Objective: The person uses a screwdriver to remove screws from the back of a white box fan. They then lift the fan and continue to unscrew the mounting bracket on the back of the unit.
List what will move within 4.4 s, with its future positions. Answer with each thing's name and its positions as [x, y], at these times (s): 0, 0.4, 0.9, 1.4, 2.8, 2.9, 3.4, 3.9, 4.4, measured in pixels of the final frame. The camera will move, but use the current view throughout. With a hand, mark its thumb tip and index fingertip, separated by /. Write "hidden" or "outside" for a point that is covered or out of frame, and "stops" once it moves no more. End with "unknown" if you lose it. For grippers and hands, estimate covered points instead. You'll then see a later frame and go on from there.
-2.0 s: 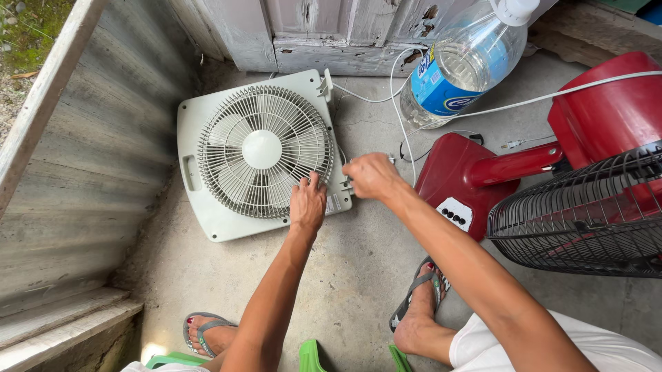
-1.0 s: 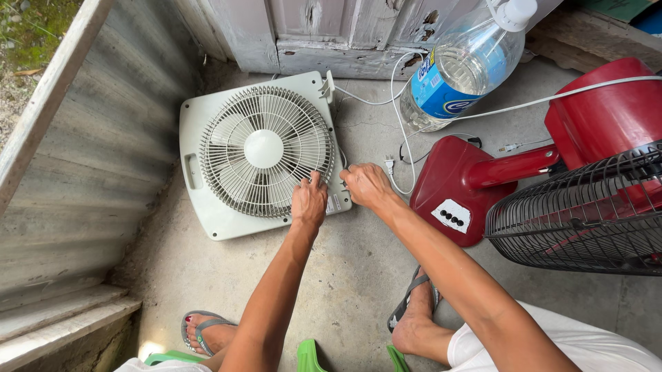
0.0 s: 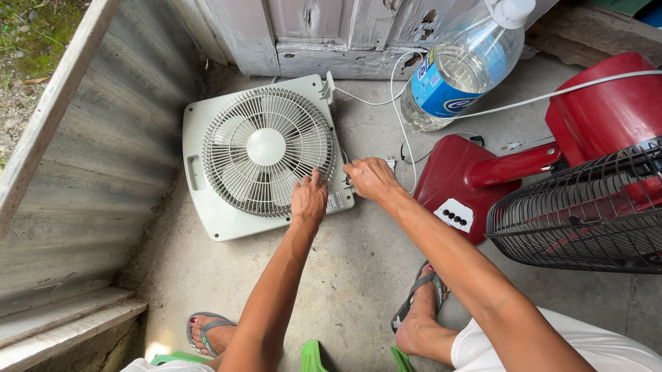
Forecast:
left hand: [316, 193]/[321, 184] [318, 195]/[320, 182] [318, 194]/[319, 190] [318, 194]/[320, 189] [336, 177]/[341, 157] [335, 178]/[341, 156] [340, 185]/[356, 152] [343, 189]/[356, 151] [353, 184]/[350, 135]

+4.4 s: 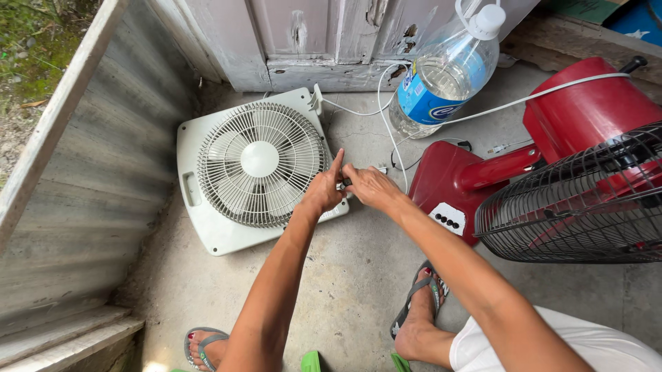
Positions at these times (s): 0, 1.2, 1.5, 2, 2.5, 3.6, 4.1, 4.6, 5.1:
left hand: [344, 194]/[339, 147] [342, 187]/[337, 181] [347, 181]/[336, 184] [343, 176]/[337, 182] [339, 169]/[335, 185] [329, 188]/[334, 171] [330, 189]/[340, 163] [337, 184]/[352, 161] [350, 182]/[343, 175]
right hand: [347, 187]/[348, 174] [359, 181]/[347, 181] [361, 183]/[346, 178] [358, 178]/[354, 176] [347, 164]/[336, 178] [348, 188]/[347, 187] [345, 186]/[344, 185] [357, 179]/[356, 166] [353, 181]/[351, 182]

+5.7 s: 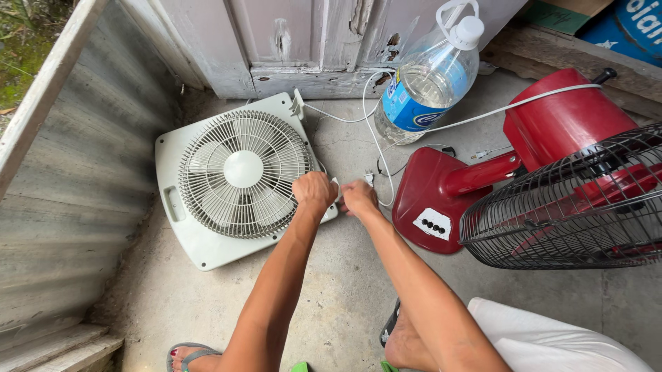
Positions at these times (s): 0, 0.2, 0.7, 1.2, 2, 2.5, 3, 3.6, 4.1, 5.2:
small dark-handled screwdriver: [340, 193] [337, 198] [329, 200] [329, 187] [331, 184] [340, 176] [337, 176] [328, 186] [329, 185] [338, 181]
left hand: [331, 184]/[321, 189] [333, 181]/[321, 192] [320, 188]/[314, 198] [316, 196]/[311, 193] [335, 196]/[329, 158] [339, 180]/[334, 175] [333, 182]/[329, 179] [325, 197]/[321, 181] [335, 190]/[320, 151] [341, 177]/[330, 180]
right hand: [344, 188]/[342, 190] [338, 181]/[326, 201] [324, 192]/[320, 205] [335, 185]/[335, 188] [344, 186]/[331, 172] [347, 178]/[346, 167] [334, 182]/[340, 171] [339, 185]/[331, 186] [340, 186]/[328, 180] [341, 188]/[341, 176]

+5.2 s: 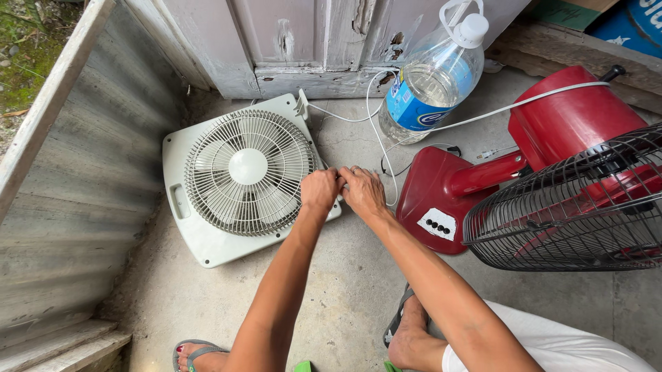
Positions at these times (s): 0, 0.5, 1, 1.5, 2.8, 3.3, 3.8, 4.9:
left hand: [344, 177]/[332, 180] [332, 194]/[325, 180] [340, 192]/[336, 165] [338, 186]/[332, 178] [332, 194]/[334, 158] [345, 190]/[339, 174] [339, 195]/[327, 182] [334, 183]/[336, 173]
right hand: [343, 188]/[343, 176] [346, 184]/[335, 183] [341, 187]/[331, 182] [336, 186]/[342, 176] [349, 185]/[337, 192] [338, 178]/[342, 172] stops

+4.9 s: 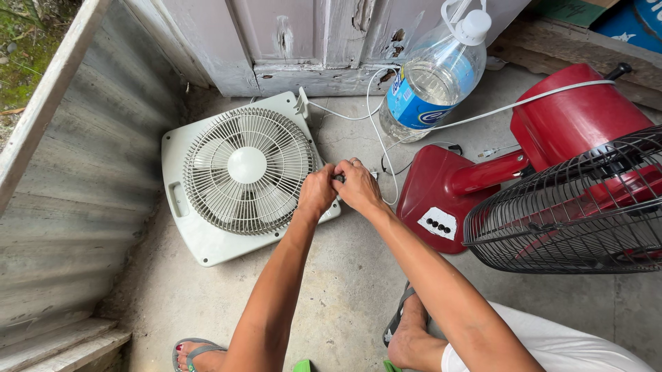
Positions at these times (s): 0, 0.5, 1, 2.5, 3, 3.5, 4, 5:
left hand: [332, 181]/[334, 171] [339, 190]/[327, 181] [332, 195]/[324, 177] [336, 186]/[330, 184] [334, 189]/[330, 161] [336, 189]/[332, 156] [334, 187]/[330, 158] [339, 192]/[333, 153]
right hand: [334, 182]/[339, 171] [336, 182]/[342, 173] [337, 188]/[337, 179] [335, 180]/[339, 171] [340, 187]/[335, 178] [342, 188]/[331, 180] [334, 185]/[333, 176] [342, 188]/[330, 181]

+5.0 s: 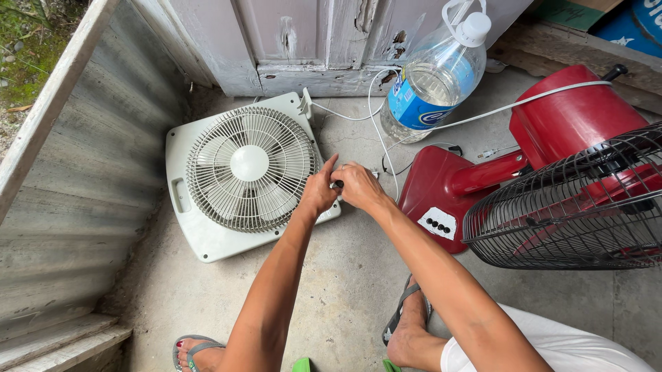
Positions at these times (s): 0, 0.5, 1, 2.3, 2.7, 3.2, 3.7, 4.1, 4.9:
left hand: [340, 190]/[335, 152] [336, 182]/[342, 169] [344, 198]/[328, 181] [339, 181]/[319, 181] [332, 170]/[318, 191] [327, 175]/[330, 202] [338, 195]/[330, 159] [340, 191]/[322, 145] [339, 192]/[329, 187]
right hand: [344, 187]/[332, 180] [335, 181]/[351, 172] [340, 184]/[343, 176] [352, 172]/[350, 162] [337, 187]/[344, 169] [334, 191]/[335, 180] [346, 187]/[333, 184] [344, 187]/[328, 171] [336, 184]/[341, 175]

